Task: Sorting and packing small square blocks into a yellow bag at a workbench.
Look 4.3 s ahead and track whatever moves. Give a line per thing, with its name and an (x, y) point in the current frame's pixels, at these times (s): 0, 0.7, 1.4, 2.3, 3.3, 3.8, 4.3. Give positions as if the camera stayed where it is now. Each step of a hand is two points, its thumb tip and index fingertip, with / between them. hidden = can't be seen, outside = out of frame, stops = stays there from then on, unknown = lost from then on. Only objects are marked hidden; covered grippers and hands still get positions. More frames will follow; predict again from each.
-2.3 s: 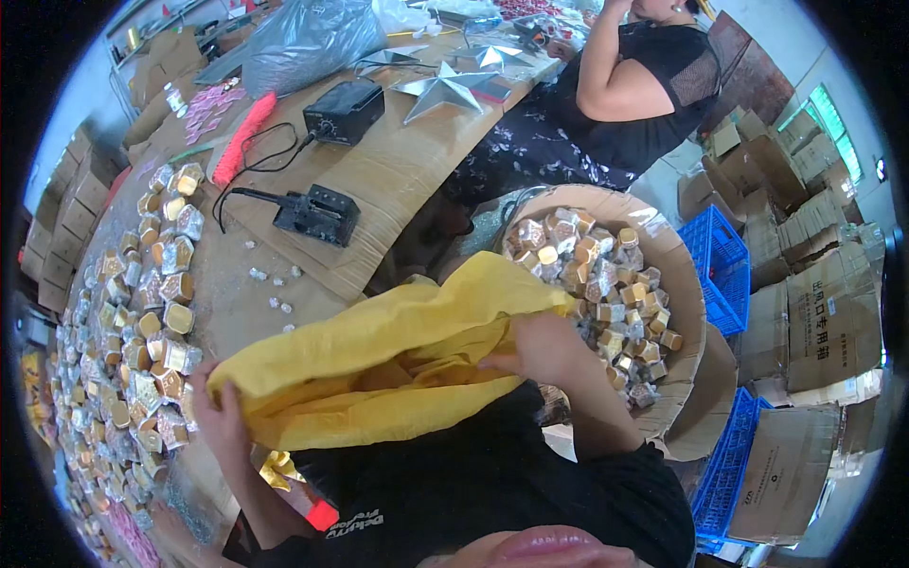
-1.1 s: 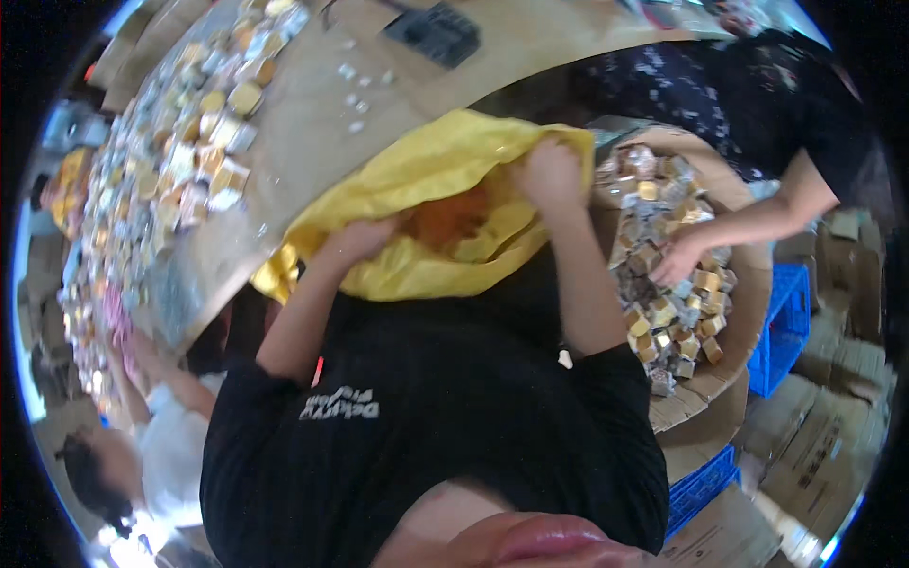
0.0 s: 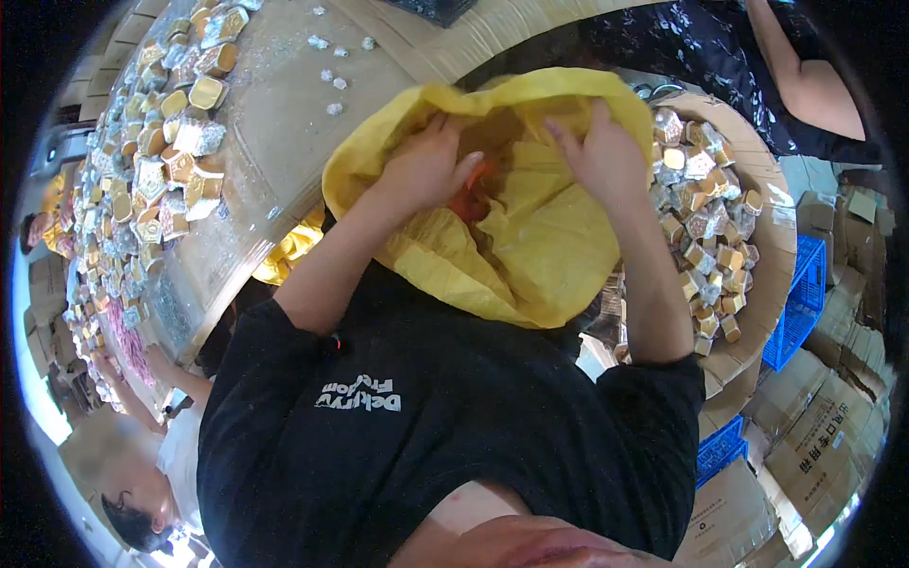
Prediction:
yellow woven bag: (490, 196) (493, 176) (486, 172) (481, 170) (482, 188) (477, 188) (459, 181)
right hand: (551, 126)/(593, 116) (548, 94)/(556, 91) (557, 117)/(557, 117) (581, 154)/(574, 128) (470, 163)/(459, 147) (508, 170)/(505, 123) (384, 47)/(392, 43)

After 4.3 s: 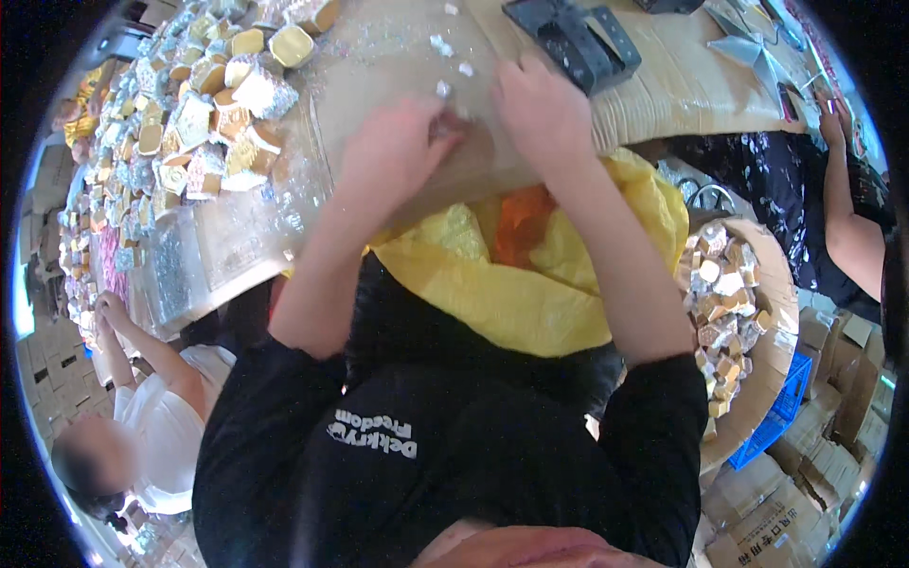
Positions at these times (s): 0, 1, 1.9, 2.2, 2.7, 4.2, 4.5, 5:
yellow woven bag: (533, 258) (538, 256) (587, 251) (560, 246) stops
bunch of small white glitter bits: (449, 54) (502, 148) hidden hidden hidden hidden hidden hidden
glittery gold house ornament: hidden hidden hidden hidden hidden (503, 229) (474, 204) hidden
left hand: (448, 137)/(445, 109) (479, 145)/(492, 125) (514, 244)/(553, 234) (509, 327)/(535, 293) (533, 286)/(552, 271) (508, 271)/(508, 220) (482, 232)/(490, 166) (319, 95)/(357, 88)
right hand: (503, 86)/(512, 85) (587, 292)/(595, 270) (651, 313)/(670, 306) (651, 285)/(664, 289) (652, 292)/(665, 294) (551, 266)/(582, 257) (569, 259)/(590, 253) (664, 310)/(675, 310)

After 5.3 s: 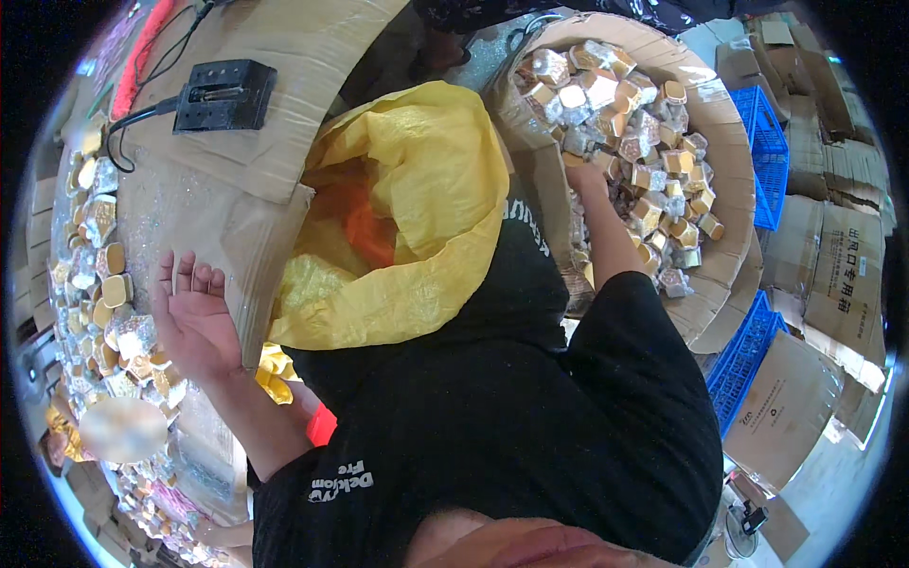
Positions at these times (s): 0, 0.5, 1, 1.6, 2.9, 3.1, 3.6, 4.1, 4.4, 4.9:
glittery gold house ornament: hidden (592, 144) (339, 278) (353, 278) hidden hidden hidden hidden hidden hidden
glittery gold house ornament: hidden hidden hidden hidden hidden hidden (357, 243) (332, 280) (350, 262) (367, 262)
left hand: (157, 288)/(171, 249) (261, 272)/(245, 241) (350, 305)/(323, 269) (363, 305)/(340, 273) (181, 285)/(195, 252) (200, 273)/(210, 237) (384, 261)/(354, 209) (337, 312)/(303, 275) (357, 287)/(331, 259) (374, 282)/(353, 260)
right hand: (557, 162)/(584, 174) (623, 125)/(603, 132) (369, 289)/(369, 240) (385, 223)/(411, 205) (569, 224)/(575, 207) (572, 220)/(585, 207) (392, 275)/(359, 230) (374, 293)/(375, 250) (381, 283)/(404, 250) (390, 285)/(422, 255)

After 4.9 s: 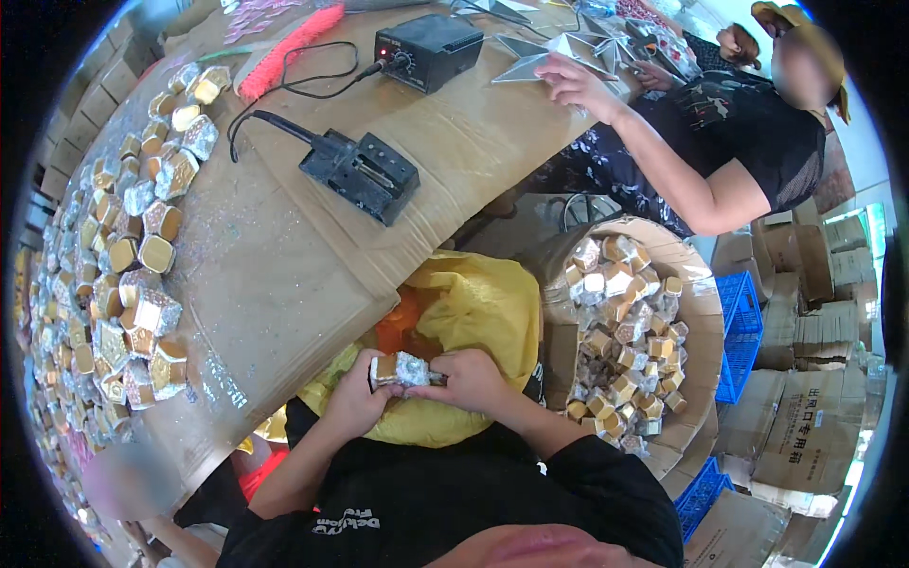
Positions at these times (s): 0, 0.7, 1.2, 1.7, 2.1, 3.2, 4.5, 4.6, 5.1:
glittery gold house ornament: (399, 371) (402, 376) (399, 373) (395, 374) (387, 381) (304, 366) hidden hidden hidden
left hand: (398, 389)/(386, 363) (404, 397)/(388, 361) (396, 394)/(383, 361) (390, 387)/(380, 365) (386, 398)/(365, 374) (268, 396)/(293, 333) (399, 404)/(392, 370) (401, 406)/(396, 373) (403, 399)/(402, 372)
right hand: (414, 397)/(446, 382) (421, 399)/(435, 372) (414, 396)/(434, 375) (413, 394)/(432, 381) (428, 377)/(443, 383) (454, 327)/(454, 315) (567, 421)/(568, 421) (568, 422)/(570, 423) (572, 425)/(578, 431)

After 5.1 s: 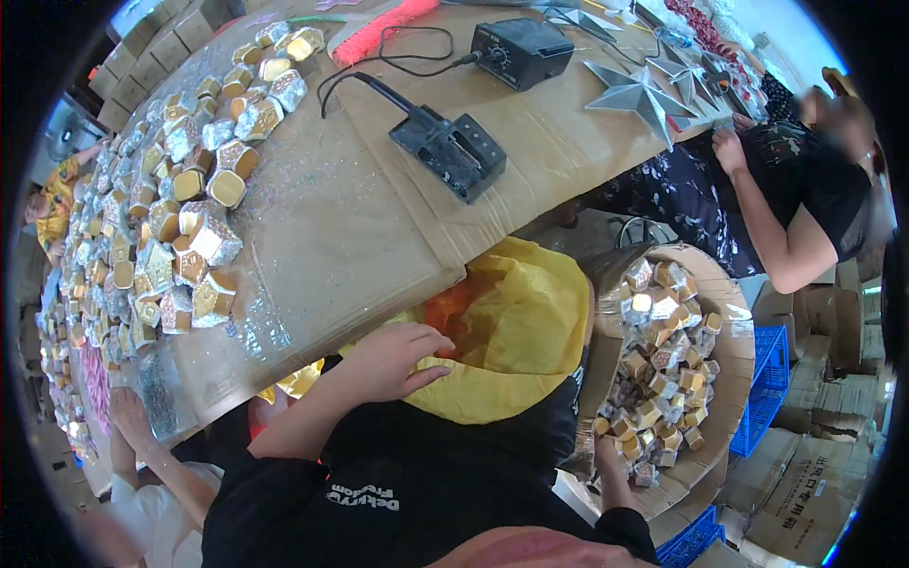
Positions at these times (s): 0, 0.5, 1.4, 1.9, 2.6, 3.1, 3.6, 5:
glittery gold house ornament: hidden (541, 317) (426, 343) (431, 352) (296, 278) (182, 183) hidden hidden
left hand: (444, 373)/(448, 348) (511, 351)/(503, 329) (424, 341)/(417, 326) (431, 367)/(429, 336) (290, 314)/(282, 250) (198, 207)/(153, 181) (446, 376)/(457, 350) (418, 355)/(410, 326)
right hand: (589, 440)/(593, 447) (551, 340)/(549, 331) (445, 351)/(464, 351) (459, 337)/(473, 348) (579, 290)/(577, 301) (588, 304)/(587, 311) (568, 450)/(573, 450) (446, 342)/(456, 321)

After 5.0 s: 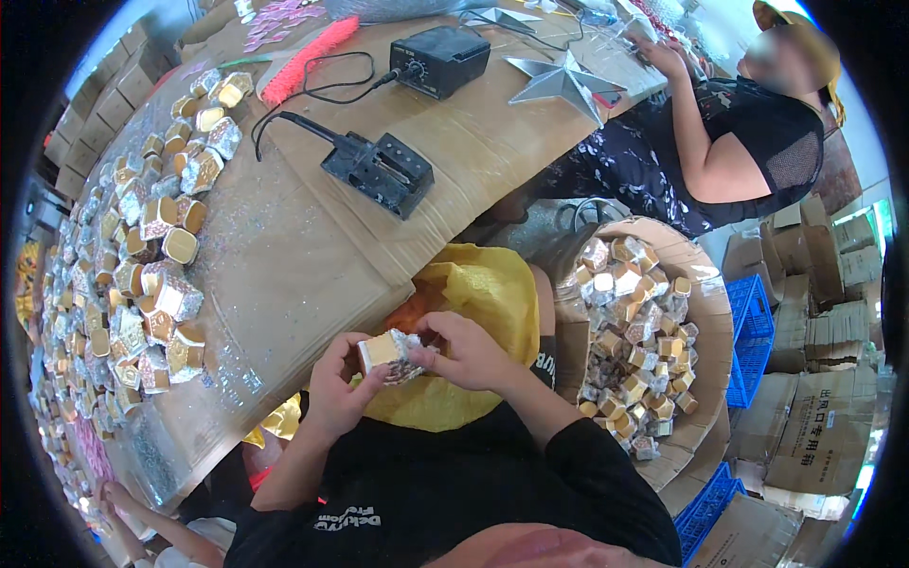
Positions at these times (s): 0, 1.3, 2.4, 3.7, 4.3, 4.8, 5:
glittery gold house ornament: (391, 356) (411, 370) (378, 259) (357, 244) (183, 183) hidden hidden
left hand: (387, 372)/(375, 345) (407, 392)/(396, 356) (375, 289)/(346, 232) (358, 282)/(322, 227) (197, 233)/(181, 223) (151, 284)/(132, 274) (152, 280)/(140, 258)
right hand: (412, 355)/(420, 332) (445, 348)/(447, 337) (474, 340)/(481, 339) (475, 339)/(482, 340) (482, 339)/(489, 342) (619, 284)/(644, 273) (616, 274)/(639, 271)

